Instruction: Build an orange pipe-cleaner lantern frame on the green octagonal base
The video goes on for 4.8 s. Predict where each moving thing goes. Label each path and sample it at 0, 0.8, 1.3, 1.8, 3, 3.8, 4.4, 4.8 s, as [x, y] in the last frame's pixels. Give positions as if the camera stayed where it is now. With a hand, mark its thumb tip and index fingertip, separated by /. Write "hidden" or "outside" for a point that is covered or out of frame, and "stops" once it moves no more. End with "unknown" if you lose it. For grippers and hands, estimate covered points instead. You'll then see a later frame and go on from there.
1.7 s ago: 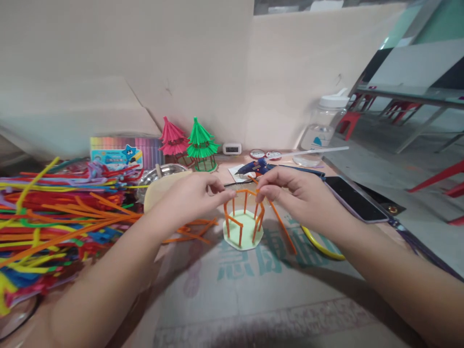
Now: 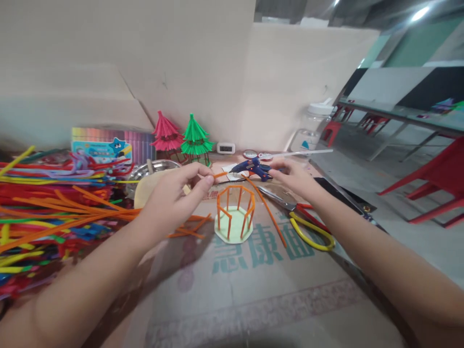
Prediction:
orange lantern frame on green octagonal base: [235, 215] [235, 215] [223, 201] stops
blue hot glue gun: [250, 168] [286, 153] [277, 189] [274, 190] [272, 189] stops
left hand: [214, 179]/[215, 186] [218, 232]/[215, 241] [219, 220]/[218, 229] [220, 222]/[219, 230] [220, 221]/[219, 229] [211, 221]/[211, 229] [206, 218]/[203, 228] [206, 218]/[204, 228]
right hand: [268, 169]/[269, 169] [273, 167]/[266, 163] [270, 204]/[273, 205] [264, 203]/[260, 200] [264, 204]/[260, 202] [272, 199]/[267, 202] [270, 196]/[270, 196] [269, 198]/[265, 192]

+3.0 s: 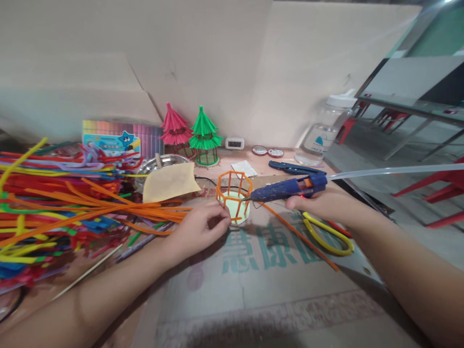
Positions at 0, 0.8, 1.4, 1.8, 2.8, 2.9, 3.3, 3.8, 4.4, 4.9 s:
short orange pipe-cleaner piece: hidden hidden hidden hidden hidden hidden hidden hidden [236, 187] [237, 199]
blue hot glue gun: [291, 188] [296, 184] [294, 183] [292, 184] [292, 160] [274, 158] [257, 163] stops
left hand: [230, 219]/[229, 227] [221, 218]/[220, 227] [215, 215]/[212, 225] [216, 215]/[213, 225] [217, 214]/[211, 222] [221, 215]/[215, 223] [207, 202]/[203, 212] [224, 201]/[215, 212] [234, 192]/[231, 199] [233, 215]/[237, 187]
right hand: [279, 203]/[273, 200] [289, 198]/[280, 200] [285, 194]/[284, 194] [283, 196]/[278, 190] [282, 166]/[279, 179] [268, 167]/[267, 167] [256, 170]/[257, 164] [286, 165]/[283, 168] [244, 191]/[239, 193] [248, 195]/[250, 201]

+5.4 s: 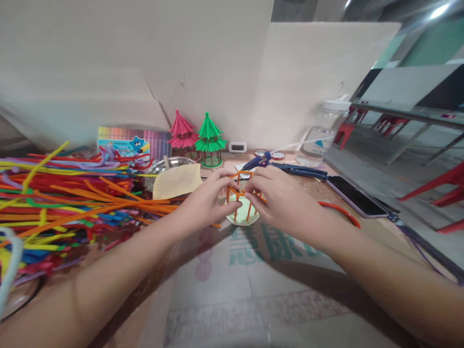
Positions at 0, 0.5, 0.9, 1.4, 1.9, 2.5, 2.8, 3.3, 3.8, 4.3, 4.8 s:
left hand: [241, 204]/[243, 194] [241, 203]/[243, 194] [242, 201]/[242, 193] [243, 205]/[239, 202] [237, 205]/[239, 186] [282, 225]/[276, 239] [195, 137]/[189, 176] [215, 165]/[197, 179] [225, 168]/[223, 171] [250, 190]/[252, 188] [249, 193]/[249, 193]

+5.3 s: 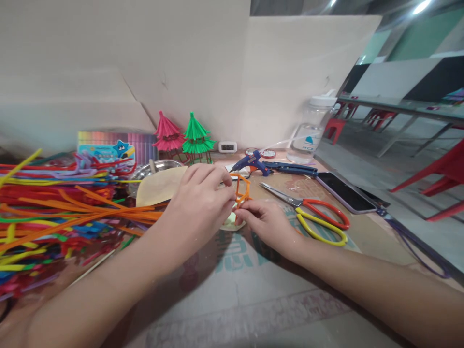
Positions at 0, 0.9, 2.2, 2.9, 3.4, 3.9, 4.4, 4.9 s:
short orange pipe-cleaner piece: [230, 198] [230, 198] [236, 232] [234, 200] [234, 200] hidden hidden hidden
left hand: [234, 199]/[233, 200] [212, 206]/[205, 213] [216, 219]/[220, 216] [218, 217]/[220, 219] [219, 217]/[222, 219] [231, 207]/[236, 200] [239, 205]/[245, 200] [237, 203]/[241, 202]
right hand: [236, 211]/[238, 226] [254, 204]/[261, 211] [254, 216]/[246, 214] [255, 210]/[251, 211] [242, 215]/[242, 222] stops

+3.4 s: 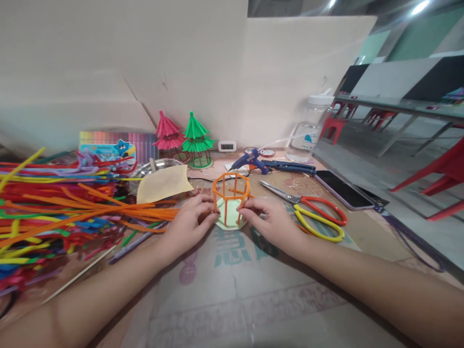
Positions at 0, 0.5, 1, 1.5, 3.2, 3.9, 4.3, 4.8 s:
short orange pipe-cleaner piece: [233, 197] hidden hidden hidden [233, 196] [236, 210] [231, 196] hidden
left hand: [217, 214]/[221, 216] [228, 202]/[233, 195] [237, 201]/[243, 196] [235, 198]/[239, 198] [231, 222]/[226, 189] [230, 222]/[224, 192] stops
right hand: [240, 211]/[240, 219] [240, 212]/[238, 218] [241, 211]/[236, 217] [240, 212]/[238, 218] [252, 203]/[254, 202] [251, 210]/[245, 209] [253, 187]/[238, 189] [245, 198]/[232, 202]

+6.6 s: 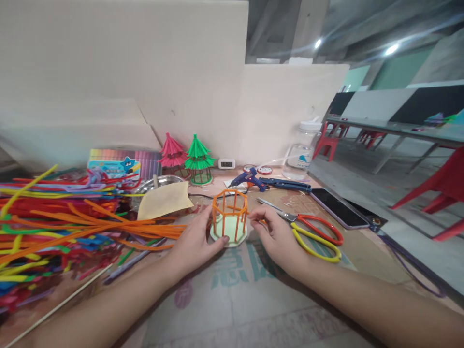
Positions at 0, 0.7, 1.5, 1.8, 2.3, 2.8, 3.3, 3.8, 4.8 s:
short orange pipe-cleaner piece: [231, 214] [231, 213] [231, 215] [232, 215] [232, 221] [233, 218] [233, 221] [238, 245] [235, 255]
left hand: [226, 236]/[222, 203] [223, 230]/[212, 196] [241, 205]/[238, 213] [238, 190]/[236, 206] [223, 211]/[211, 212] [201, 189]/[195, 191] [218, 229]/[218, 217] [217, 229]/[217, 223] [214, 226]/[212, 220]
right hand: [255, 222]/[250, 221] [252, 220]/[248, 220] [239, 231]/[235, 237] [240, 232]/[235, 236] [241, 234]/[236, 239] [248, 226]/[251, 229] [248, 227]/[242, 230] [250, 226]/[242, 226] [252, 225]/[251, 221]

